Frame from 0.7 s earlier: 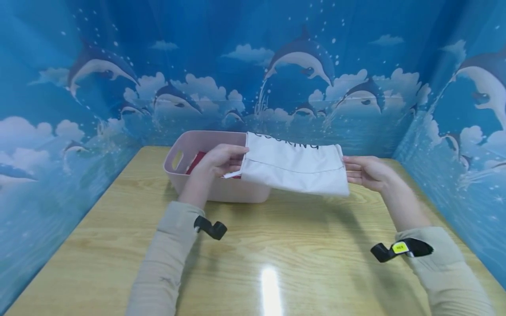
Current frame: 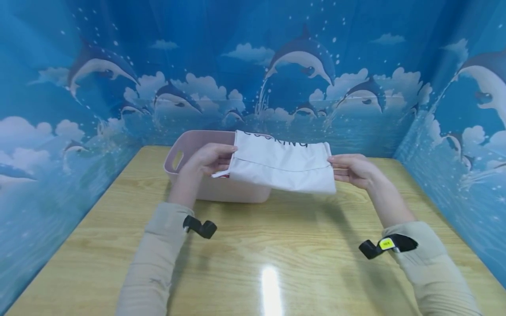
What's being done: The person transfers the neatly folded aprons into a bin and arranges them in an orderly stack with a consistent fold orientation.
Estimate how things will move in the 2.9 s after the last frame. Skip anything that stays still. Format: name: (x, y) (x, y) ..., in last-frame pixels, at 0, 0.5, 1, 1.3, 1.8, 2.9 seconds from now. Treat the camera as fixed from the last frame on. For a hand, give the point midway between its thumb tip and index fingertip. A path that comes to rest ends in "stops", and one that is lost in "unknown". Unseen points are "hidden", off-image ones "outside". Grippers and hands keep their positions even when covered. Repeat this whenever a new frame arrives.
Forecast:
folded white apron with black lettering: (283, 163) (276, 161) (266, 158) (260, 155) (252, 154) (229, 151)
left hand: (238, 150) (231, 149) (220, 146) (214, 142) (204, 141) (184, 137)
right hand: (327, 158) (323, 157) (313, 153) (307, 150) (297, 150) (273, 146)

